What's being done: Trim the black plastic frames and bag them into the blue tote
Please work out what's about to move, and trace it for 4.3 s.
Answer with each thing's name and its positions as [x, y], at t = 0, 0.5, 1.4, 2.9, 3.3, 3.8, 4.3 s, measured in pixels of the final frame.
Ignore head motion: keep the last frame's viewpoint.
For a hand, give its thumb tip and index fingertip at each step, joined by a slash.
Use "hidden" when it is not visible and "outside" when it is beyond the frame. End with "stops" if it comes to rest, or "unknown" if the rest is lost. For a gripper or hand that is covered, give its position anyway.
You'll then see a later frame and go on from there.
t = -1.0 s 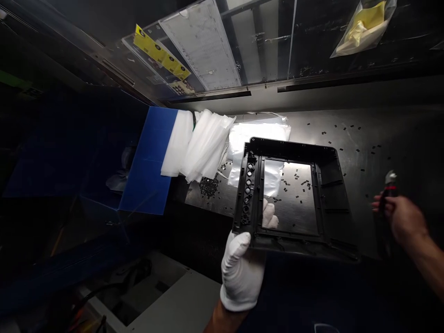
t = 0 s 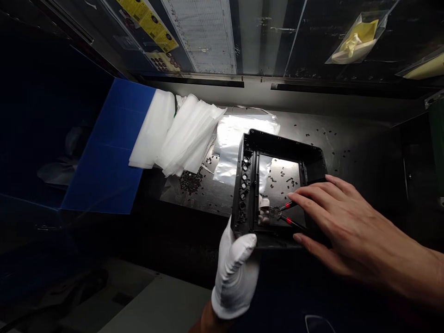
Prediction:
red and black cutting pliers: [284, 214] [285, 216] [283, 216] [284, 225] [284, 225] [281, 224] [285, 217]
left hand: [249, 236]/[246, 204] [264, 236]/[254, 200] [279, 230]/[265, 199] [277, 235]/[262, 204] [273, 232]/[264, 206] [271, 231]/[263, 207] [269, 232]/[257, 197]
right hand: [299, 231]/[288, 199] [302, 232]/[290, 201] [301, 233]/[287, 206] [304, 231]/[293, 214] [306, 231]/[294, 215] [306, 227]/[291, 217] [306, 226]/[292, 205]

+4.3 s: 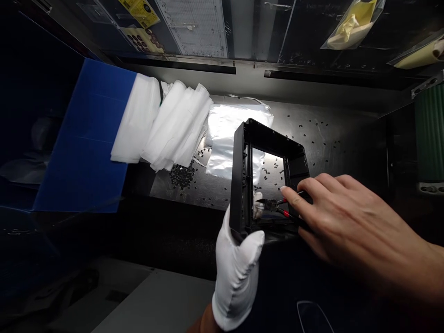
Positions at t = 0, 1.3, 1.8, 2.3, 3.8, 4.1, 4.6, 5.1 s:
black plastic frame: [269, 180] [279, 180] [276, 183] [280, 184] [291, 155] [316, 189] [324, 218] [289, 182]
red and black cutting pliers: [281, 207] [346, 190] [286, 215] hidden [364, 164] [406, 138] [339, 131] [278, 201]
left hand: [266, 224]/[253, 189] [265, 238]/[248, 196] [275, 243]/[257, 199] [276, 240]/[266, 202] [232, 200]/[246, 174] [211, 141]/[252, 154] [269, 187]/[277, 184] [240, 219]/[246, 204]
right hand: [303, 215]/[288, 195] [338, 202]/[339, 180] [306, 226]/[292, 205] unknown

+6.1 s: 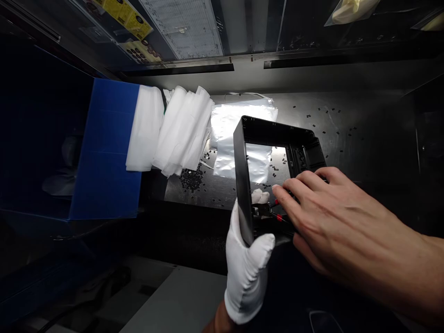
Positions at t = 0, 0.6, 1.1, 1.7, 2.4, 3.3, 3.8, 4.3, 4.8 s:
black plastic frame: [277, 176] [279, 176] [274, 176] [275, 177] [276, 183] [280, 184] [273, 186] [288, 186] [292, 191]
red and black cutting pliers: [275, 212] [274, 213] [264, 211] [262, 212] [261, 214] [264, 218] [291, 186] [284, 218] [284, 221]
left hand: [272, 231]/[258, 195] [275, 225]/[259, 193] [271, 224]/[252, 193] [270, 225]/[254, 196] [269, 227]/[256, 198] [270, 226]/[254, 195] [262, 234]/[247, 199] [276, 240]/[259, 201] [283, 248]/[264, 203]
right hand: [290, 228]/[284, 203] [294, 217]/[295, 205] [285, 221]/[288, 206] [287, 223]/[287, 209] [290, 227]/[288, 214] [290, 223]/[291, 218] [311, 204]/[313, 191] [306, 226]/[295, 212] [303, 221]/[290, 208]

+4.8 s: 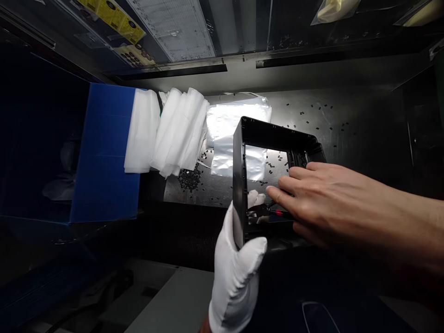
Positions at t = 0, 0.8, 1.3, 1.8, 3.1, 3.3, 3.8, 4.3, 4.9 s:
black plastic frame: [276, 181] [280, 191] [278, 188] [263, 194] [170, 203] [162, 199] [169, 203] [180, 197] [177, 205]
red and black cutting pliers: [273, 212] [273, 214] [284, 189] [343, 169] [310, 186] stops
left hand: [266, 232]/[252, 194] [265, 239]/[257, 199] [261, 239]/[250, 196] [258, 230]/[234, 201] [111, 238]/[111, 241] [109, 233]/[126, 217] [131, 233]/[141, 217] [146, 220]/[159, 209] [147, 227]/[154, 219]
right hand: [289, 210]/[277, 199] [290, 211]/[279, 205] [302, 202]/[286, 184] [343, 165]/[343, 169] [252, 180]/[246, 175] [252, 181]/[247, 179] [250, 176]/[250, 173] [246, 177]/[245, 170] [237, 172]/[237, 169]

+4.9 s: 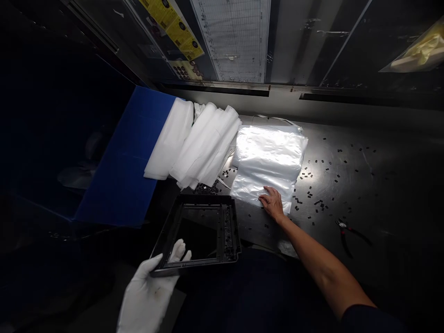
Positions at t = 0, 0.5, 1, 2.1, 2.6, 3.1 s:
black plastic frame: [200, 233] [203, 233] [213, 222] [259, 175] stops
clear plastic bag: [268, 169] [268, 168] [267, 168] [279, 188] [280, 211] [243, 166]
left hand: [164, 259]/[172, 245] [171, 262]/[171, 247] [185, 248]/[184, 235] [240, 178]/[242, 177] [268, 191]/[269, 160] [254, 162]/[254, 172]
right hand: [260, 198]/[260, 194] [258, 199]/[259, 194] [267, 177]/[267, 177] [301, 182]/[301, 183] [318, 224]/[296, 223] [321, 218]/[306, 211]

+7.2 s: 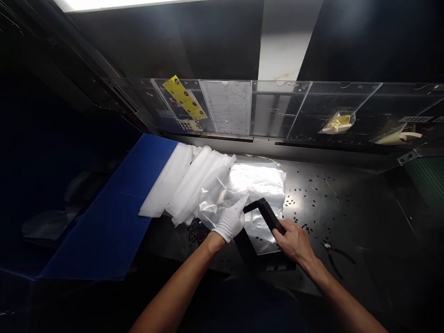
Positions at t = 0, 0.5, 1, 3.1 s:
black plastic frame: [264, 231] [258, 244] [262, 248] [275, 251]
clear plastic bag: [221, 201] [229, 203] [237, 206] [270, 248]
right hand: [277, 229]/[277, 234] [266, 236]/[269, 236] [268, 236]/[272, 236] [281, 222]/[280, 227]

